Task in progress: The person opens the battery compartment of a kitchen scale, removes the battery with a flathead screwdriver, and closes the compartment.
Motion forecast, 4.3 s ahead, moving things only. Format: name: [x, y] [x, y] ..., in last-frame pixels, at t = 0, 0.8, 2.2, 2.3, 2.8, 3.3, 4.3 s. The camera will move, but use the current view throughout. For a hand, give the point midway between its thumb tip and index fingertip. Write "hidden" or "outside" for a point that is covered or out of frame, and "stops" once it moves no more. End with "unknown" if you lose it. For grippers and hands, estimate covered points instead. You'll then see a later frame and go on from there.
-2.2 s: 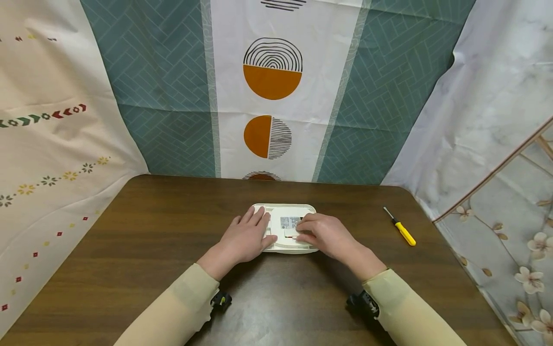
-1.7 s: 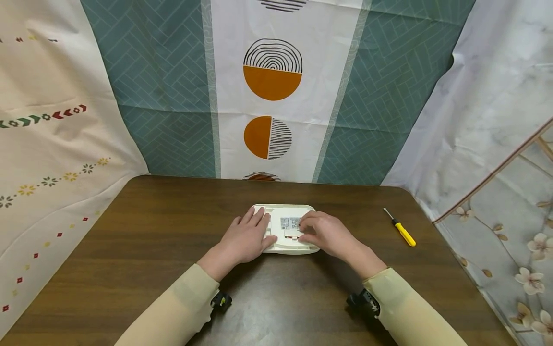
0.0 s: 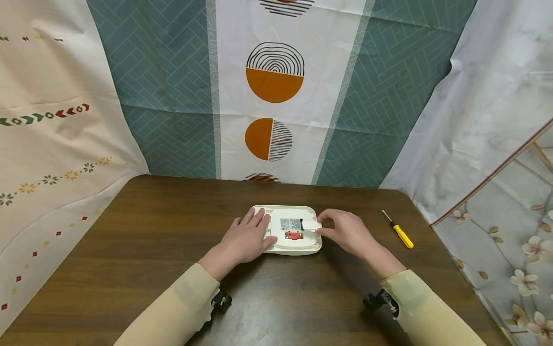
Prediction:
small white battery cover: [311, 225] [351, 219] [354, 227] stops
right hand: [315, 229] [355, 223] [357, 232] [357, 232] [357, 230] [357, 227] [375, 222]

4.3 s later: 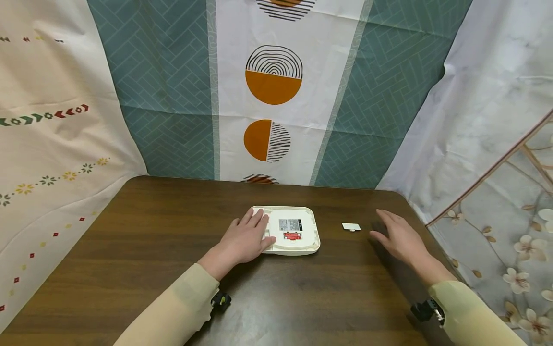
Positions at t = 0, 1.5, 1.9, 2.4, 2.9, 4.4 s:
yellow-handled flathead screwdriver: hidden [395, 230] [395, 230] [395, 230] [393, 227] [326, 204]
right hand: [372, 222] [403, 237] [402, 241] [403, 242] [404, 237] [337, 209]

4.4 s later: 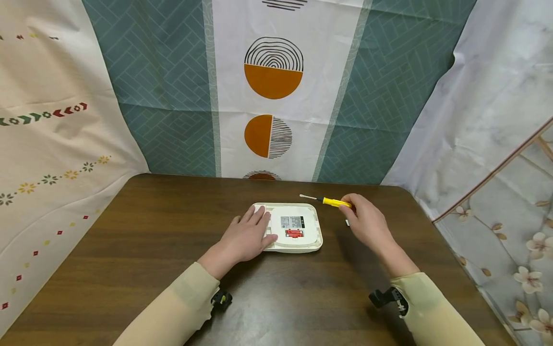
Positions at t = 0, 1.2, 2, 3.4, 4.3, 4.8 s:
yellow-handled flathead screwdriver: [328, 201] [329, 218] stops
right hand: [340, 207] [338, 217] [333, 220] stops

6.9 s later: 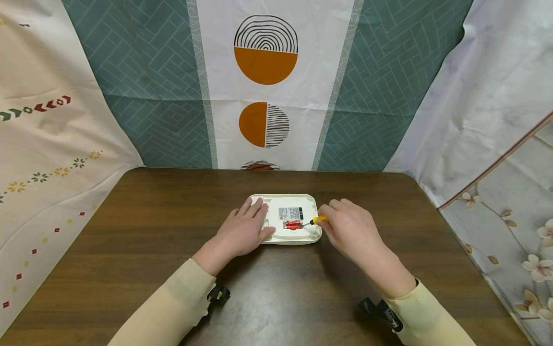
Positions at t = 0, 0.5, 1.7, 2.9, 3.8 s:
yellow-handled flathead screwdriver: [317, 220] [323, 217] [327, 217] [328, 216] [332, 224]
right hand: [320, 223] [325, 218] [327, 218] [328, 218] [335, 228]

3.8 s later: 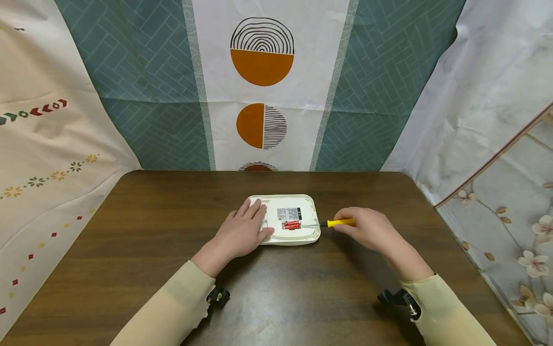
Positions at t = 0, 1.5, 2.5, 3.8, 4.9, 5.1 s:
yellow-handled flathead screwdriver: [330, 224] [342, 228] [379, 222] [395, 220] stops
right hand: [333, 228] [357, 226] [385, 217] [399, 218] stops

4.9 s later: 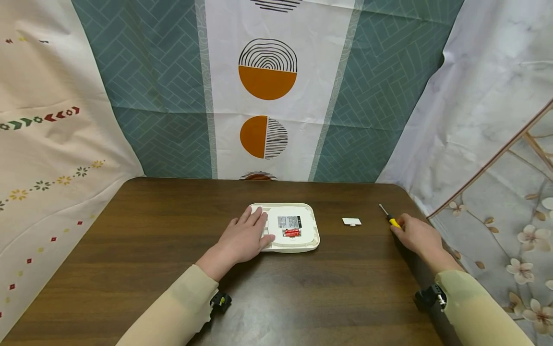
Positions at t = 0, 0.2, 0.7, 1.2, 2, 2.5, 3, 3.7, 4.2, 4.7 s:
right hand: [396, 228] [395, 229] [393, 223] [387, 214] [355, 208] [332, 208] [316, 211] [299, 226] [297, 230] [298, 233]

